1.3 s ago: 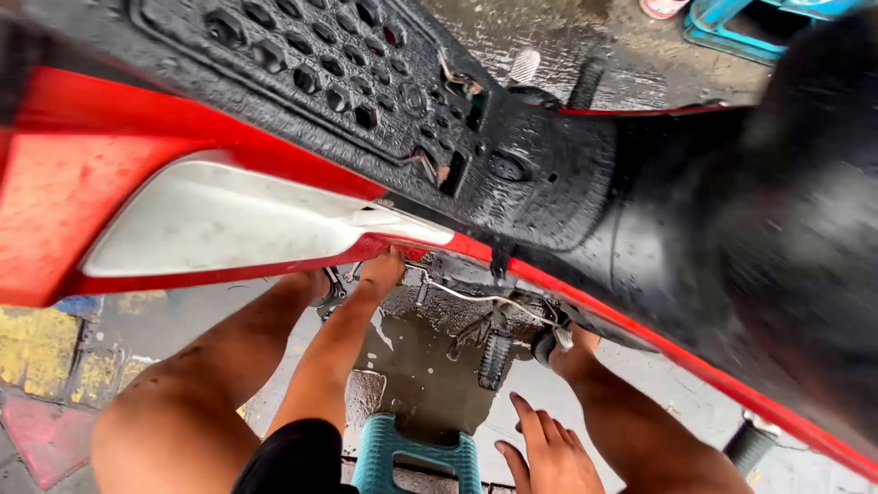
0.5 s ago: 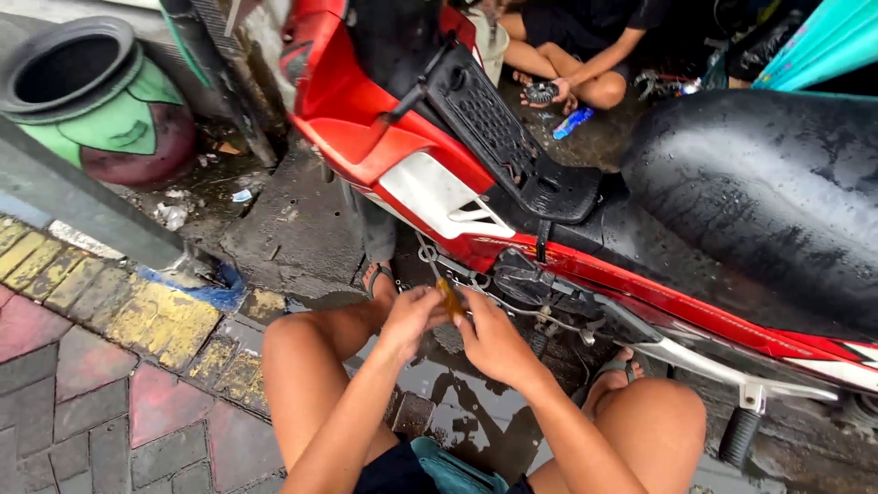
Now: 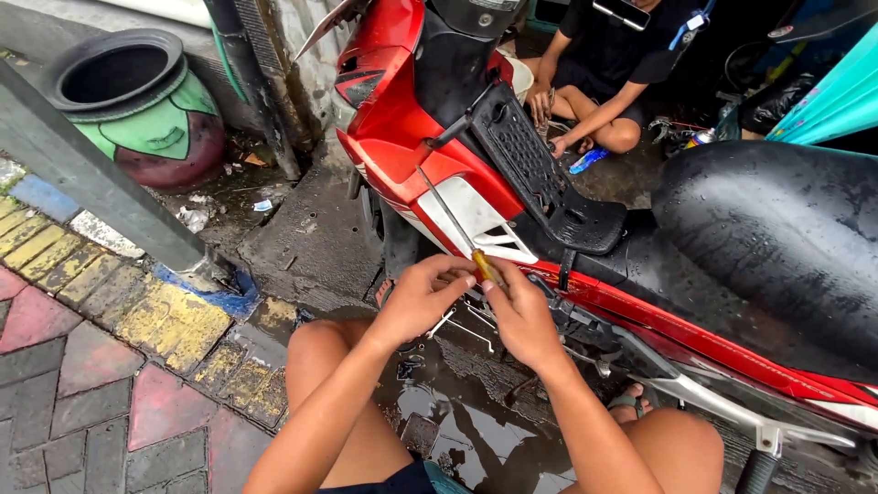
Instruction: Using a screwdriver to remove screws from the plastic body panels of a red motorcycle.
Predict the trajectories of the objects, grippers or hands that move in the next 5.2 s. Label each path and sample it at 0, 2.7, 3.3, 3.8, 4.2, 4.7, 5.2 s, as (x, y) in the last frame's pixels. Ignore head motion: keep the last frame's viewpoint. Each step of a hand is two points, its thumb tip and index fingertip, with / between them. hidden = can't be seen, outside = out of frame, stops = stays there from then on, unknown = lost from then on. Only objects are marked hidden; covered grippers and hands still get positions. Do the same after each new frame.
yellow-handled screwdriver: (462, 236) (532, 250) (567, 275) (575, 278) (497, 324) (491, 338) (500, 278)
left hand: (473, 277)/(477, 262) (414, 62)/(388, 22) (389, 80)/(381, 69) (398, 230)/(393, 217) (496, 336)/(517, 336) (457, 248)/(478, 267) (500, 248)/(507, 249)
right hand: (485, 282)/(481, 255) (541, 292)/(542, 279) (563, 316)/(557, 306) (586, 320)/(576, 311) (487, 356)/(482, 352) (494, 360)/(478, 368) (493, 315)/(497, 305)

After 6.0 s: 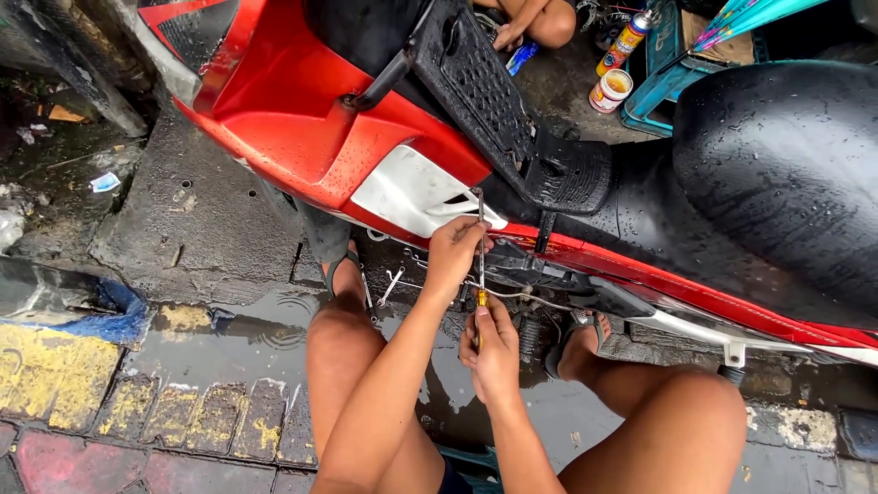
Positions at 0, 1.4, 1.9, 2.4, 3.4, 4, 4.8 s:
left hand: (484, 225)/(491, 225) (480, 227)/(495, 230) (479, 226)/(497, 227) (467, 240)/(482, 236) (478, 247)/(499, 247) (493, 242)/(504, 250) (484, 239)/(493, 246)
right hand: (481, 311)/(471, 291) (478, 296)/(466, 283) (480, 285)/(462, 278) (466, 279)/(457, 281) (490, 289)/(486, 308) (505, 291)/(485, 304) (486, 292)/(466, 300)

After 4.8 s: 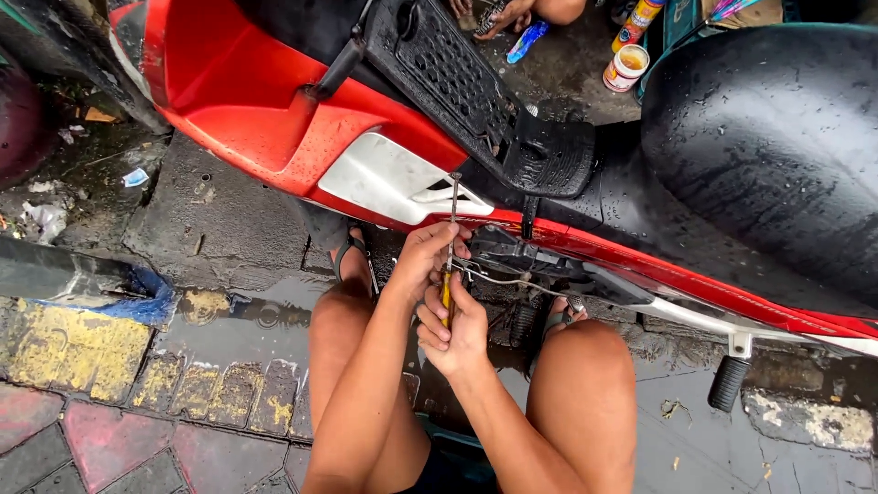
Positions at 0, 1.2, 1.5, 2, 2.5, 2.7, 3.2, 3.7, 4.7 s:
right hand: (457, 275)/(435, 282) (453, 284)/(444, 286) (455, 298)/(457, 302) (462, 276)/(446, 286) (457, 279)/(439, 271) stops

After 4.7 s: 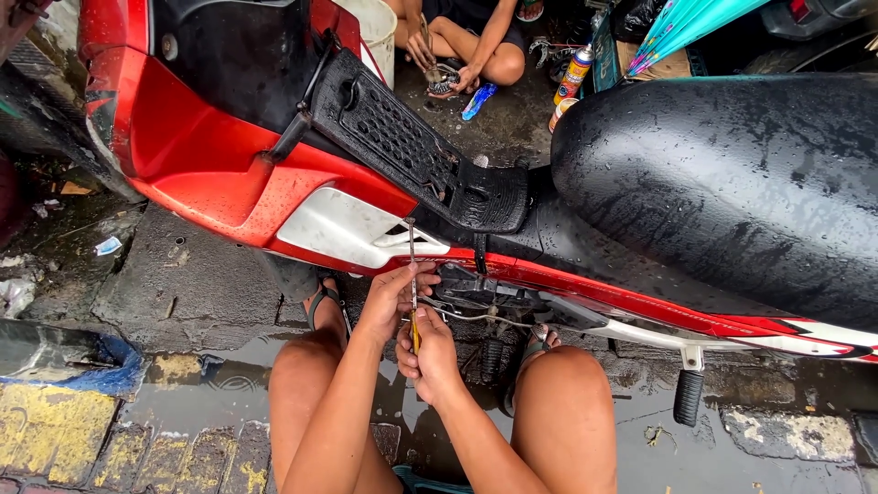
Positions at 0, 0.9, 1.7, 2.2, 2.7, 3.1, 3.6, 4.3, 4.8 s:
left hand: (415, 263)/(431, 262) (417, 264)/(432, 262) (417, 264)/(432, 262) (417, 263)/(433, 264) (428, 278)/(437, 284) (406, 269)/(428, 283) (424, 278)/(422, 300) (424, 271)/(424, 293) (421, 282)/(426, 303)
right hand: (421, 312)/(403, 306) (421, 312)/(402, 307) (422, 313)/(403, 306) (423, 313)/(404, 307) (427, 312)/(405, 310) (427, 310)/(406, 308) (423, 310)/(412, 319) (428, 312)/(408, 324) (421, 312)/(407, 332)

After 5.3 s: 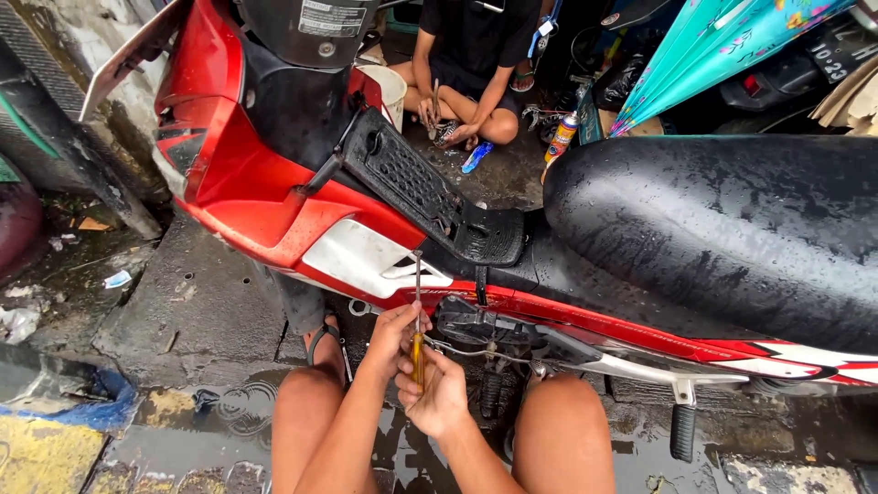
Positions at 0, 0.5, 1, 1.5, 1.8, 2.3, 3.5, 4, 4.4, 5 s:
left hand: (420, 302)/(425, 319) (422, 293)/(423, 314) (417, 285)/(427, 301) (417, 289)/(429, 301) (422, 314)/(430, 332) (414, 331)/(422, 346) (423, 282)/(426, 282) (434, 316)/(399, 335) (429, 319)/(393, 339) (423, 311)/(403, 337)
right hand: (424, 346)/(408, 351) (408, 341)/(398, 354) (406, 360)/(386, 358) (404, 361)/(389, 366) (409, 362)/(396, 369) (416, 358)/(402, 365) (412, 359)/(395, 363) (416, 355)/(403, 367) (417, 356)/(406, 367) (418, 356)/(397, 364)

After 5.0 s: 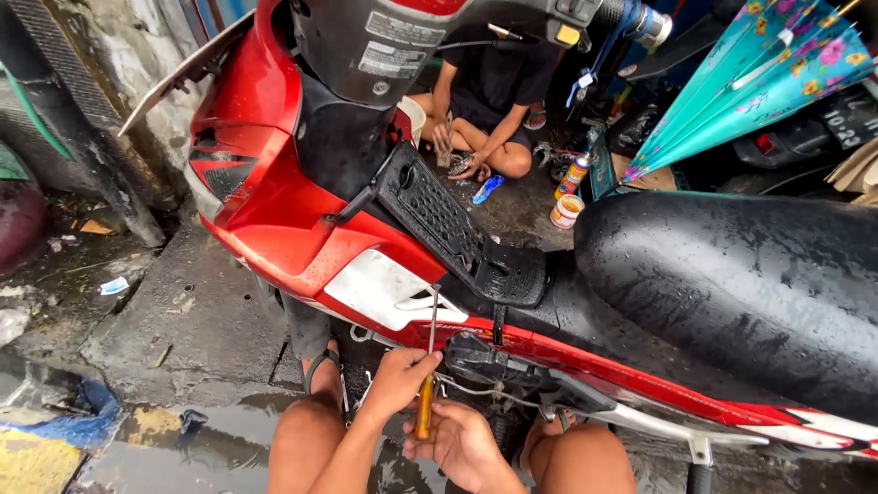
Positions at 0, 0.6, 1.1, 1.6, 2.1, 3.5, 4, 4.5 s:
left hand: (438, 351)/(416, 378) (412, 324)/(418, 346) (439, 334)/(432, 355) (436, 332)/(441, 348) (449, 347)/(442, 362) (432, 336)/(435, 340) (432, 336)/(432, 342) (432, 333)/(427, 352)

